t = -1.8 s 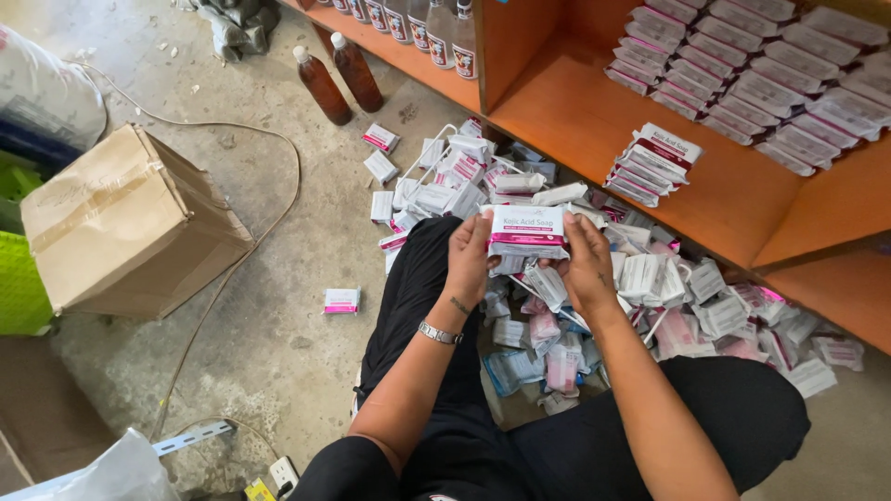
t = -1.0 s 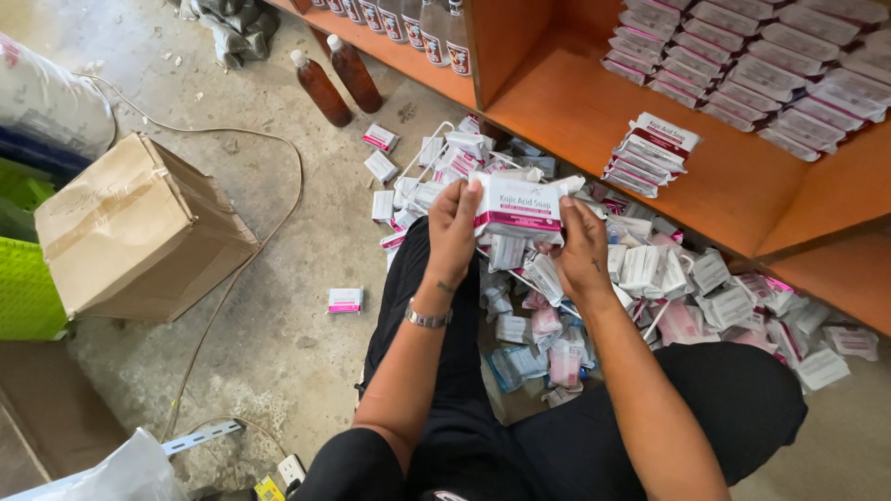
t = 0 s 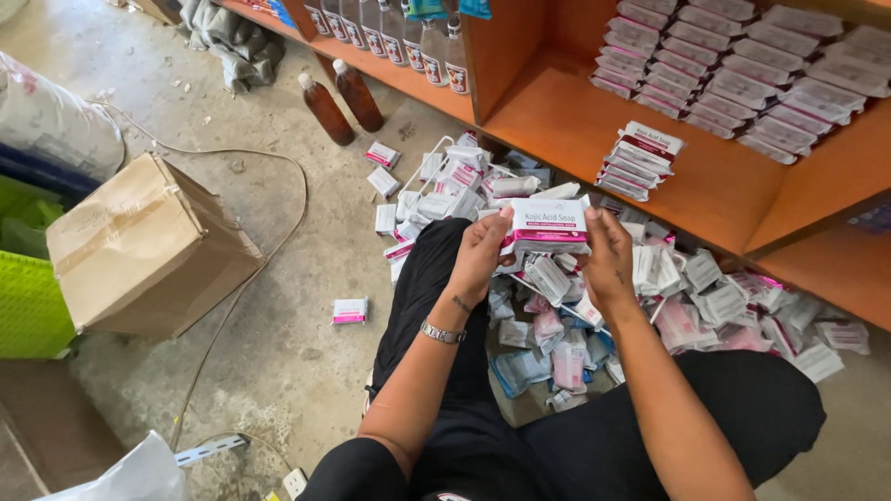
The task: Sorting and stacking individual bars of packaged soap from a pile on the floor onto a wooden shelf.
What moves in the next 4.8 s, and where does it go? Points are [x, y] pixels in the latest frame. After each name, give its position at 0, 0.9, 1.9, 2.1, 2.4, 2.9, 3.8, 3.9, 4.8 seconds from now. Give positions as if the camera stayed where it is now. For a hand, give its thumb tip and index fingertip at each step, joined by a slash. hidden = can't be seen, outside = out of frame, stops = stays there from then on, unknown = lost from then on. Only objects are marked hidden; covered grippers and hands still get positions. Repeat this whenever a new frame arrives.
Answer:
white and pink Kojic Acid soap bar: [547, 223] [604, 171] [665, 120] [671, 123] [685, 119] stops
white and pink Kojic Acid soap bar: hidden hidden hidden hidden hidden hidden [613, 239] [596, 246] [603, 277]
left hand: [503, 212]/[521, 225] [570, 185]/[567, 182] [620, 144]/[621, 141] [624, 149]/[624, 144] [623, 189]/[618, 150] [598, 312]/[589, 260] [602, 259]/[611, 253] [577, 240]/[581, 239] [600, 277]/[602, 259]
right hand: [594, 210]/[577, 215] [636, 204]/[640, 205] [681, 169]/[678, 164] [684, 167]/[682, 164] [695, 174]/[709, 163] [628, 241]/[630, 235] [657, 279]/[662, 276] [654, 274]/[659, 266] [615, 250]/[621, 251]

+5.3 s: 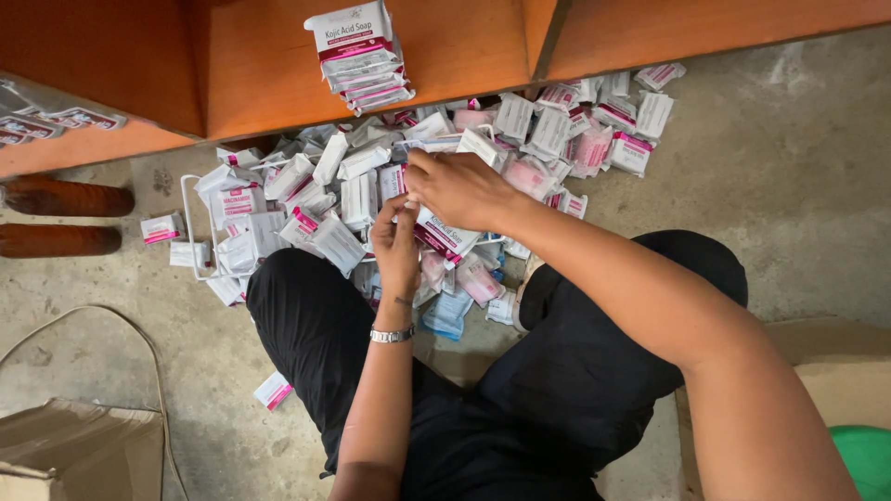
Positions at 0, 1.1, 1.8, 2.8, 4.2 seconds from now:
white and pink Kojic Acid soap bar: [444, 232] [390, 190] [343, 62] [332, 12] outside
white and pink Kojic Acid soap bar: [479, 147] [479, 147] [479, 147] [479, 147] [434, 172]
left hand: [408, 208]/[413, 197] [372, 206]/[382, 192] [316, 84]/[316, 74] [311, 39]/[314, 38] [458, 199]/[424, 168]
right hand: [414, 199]/[426, 188] [405, 173]/[422, 172] [397, 51]/[400, 57] [391, 24]/[384, 12] [444, 163]/[448, 134]

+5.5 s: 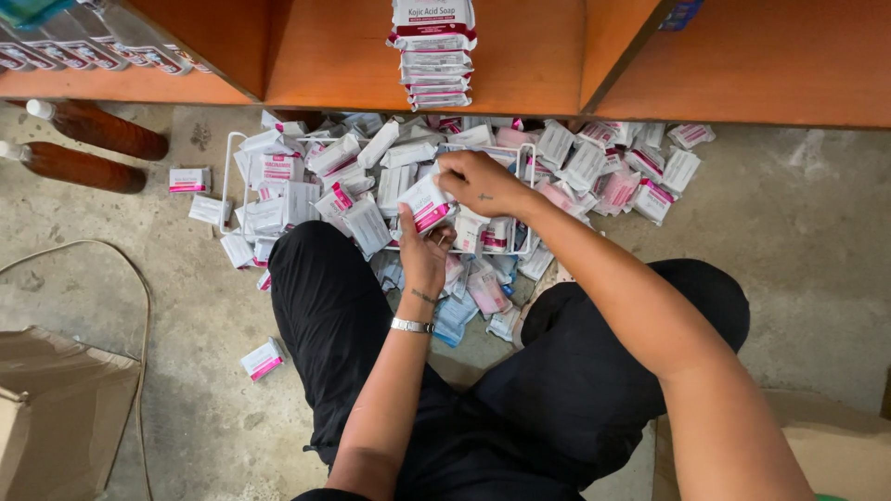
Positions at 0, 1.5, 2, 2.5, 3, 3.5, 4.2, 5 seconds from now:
white and pink Kojic Acid soap bar: [426, 202] [379, 205] [381, 215] [370, 210] [385, 175] [407, 56] [439, 10] outside
left hand: [399, 209]/[430, 210] [358, 212]/[362, 212] [357, 204]/[369, 208] [342, 207]/[353, 213] [360, 187]/[369, 180] [374, 63]/[364, 57] [416, 24]/[404, 14] [390, 55]/[397, 60]
right hand: [435, 181]/[456, 184] [412, 222]/[424, 229] [405, 243]/[416, 249] [405, 237]/[407, 216] [407, 189]/[428, 185] [451, 97]/[467, 110] [476, 45]/[481, 48] [472, 69]/[498, 75]

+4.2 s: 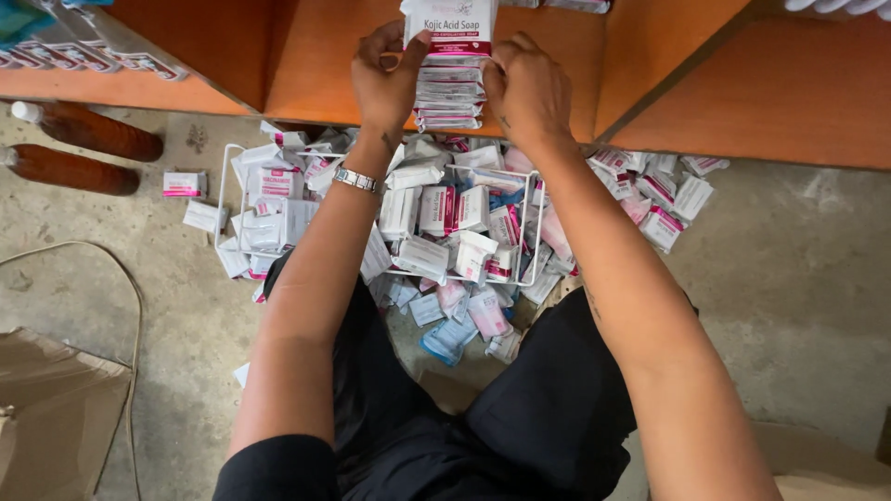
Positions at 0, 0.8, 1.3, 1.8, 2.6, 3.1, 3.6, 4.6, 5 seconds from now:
white and pink Kojic Acid soap bar: [450, 26] [419, 6] stops
white and pink Kojic Acid soap bar: hidden hidden hidden [422, 219] [438, 231] [435, 241] [433, 233] [437, 233] [426, 190]
left hand: [424, 35]/[411, 24] [395, 66]/[402, 70] [427, 210]/[393, 182] [394, 210]/[412, 199] [384, 227]/[449, 234] [358, 260]/[416, 245] [363, 258]/[400, 276] [405, 226]/[418, 212] [385, 196]/[386, 177]
right hand: [487, 63]/[492, 66] [482, 87]/[508, 94] [439, 183]/[465, 179] [448, 210]/[454, 175] [454, 201]/[479, 214] [464, 195]/[467, 210] [478, 173]/[464, 187] [433, 235]/[436, 168] [441, 188]/[447, 134]

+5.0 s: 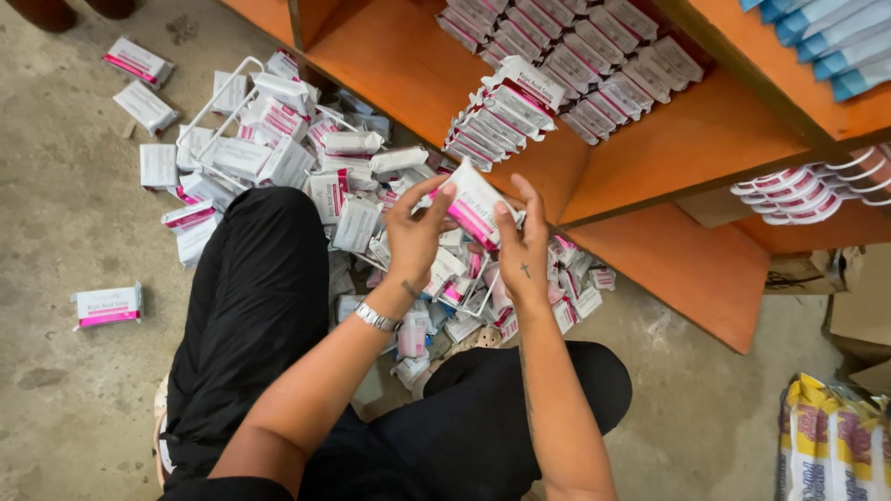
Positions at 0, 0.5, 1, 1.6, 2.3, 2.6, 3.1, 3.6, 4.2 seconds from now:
white and pink Kojic Acid soap bar: [479, 205] [566, 66] [555, 71] [559, 63] hidden hidden hidden hidden hidden
stack of packaged soap bars: [500, 117] [500, 117] [500, 117] [530, 99] [533, 125] [537, 131] [534, 118] [493, 74] [468, 21]
left hand: [451, 191]/[451, 179] [543, 60]/[535, 46] [531, 61]/[518, 57] [535, 48]/[519, 53] [466, 144]/[503, 141] [475, 134]/[511, 140] [484, 126]/[508, 127] [448, 91]/[473, 92] [423, 49]/[446, 52]
right hand: [497, 208]/[512, 177] [569, 108]/[581, 76] [560, 109]/[570, 79] [529, 129]/[574, 59] [539, 145]/[574, 91] [544, 151]/[577, 103] [546, 141]/[574, 93] [502, 94]/[528, 37] [486, 52]/outside

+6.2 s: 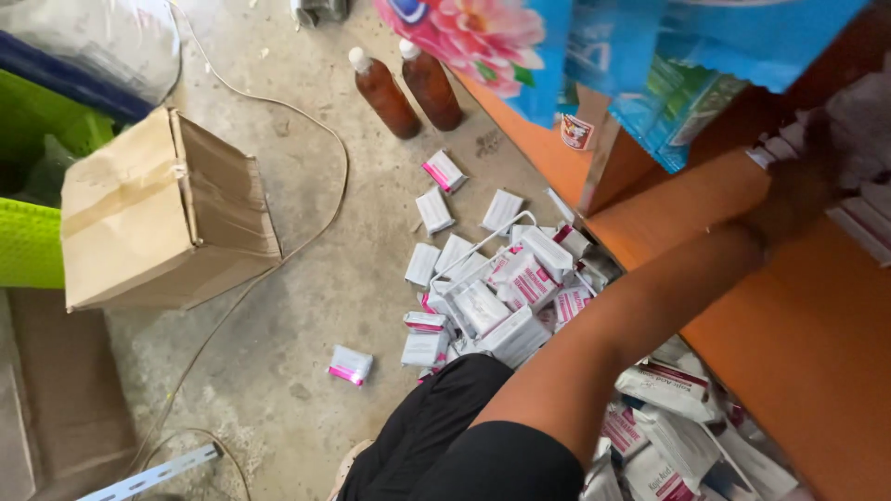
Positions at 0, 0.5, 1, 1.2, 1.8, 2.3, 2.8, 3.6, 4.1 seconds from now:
stack of packaged soap bars: [821, 146] [799, 125] [822, 171] [822, 171] hidden hidden hidden hidden hidden
white and pink Kojic Acid soap bar: hidden hidden hidden hidden [615, 397] [620, 410] [575, 409] [493, 411] [494, 422]
left hand: [744, 105]/[796, 110] [730, 164]/[769, 174] [745, 281]/[774, 288] [716, 383]/[728, 384] [598, 421]/[605, 415] [595, 403]/[595, 392] [585, 397]/[593, 389] [509, 445]/[520, 383] [503, 466]/[504, 395]

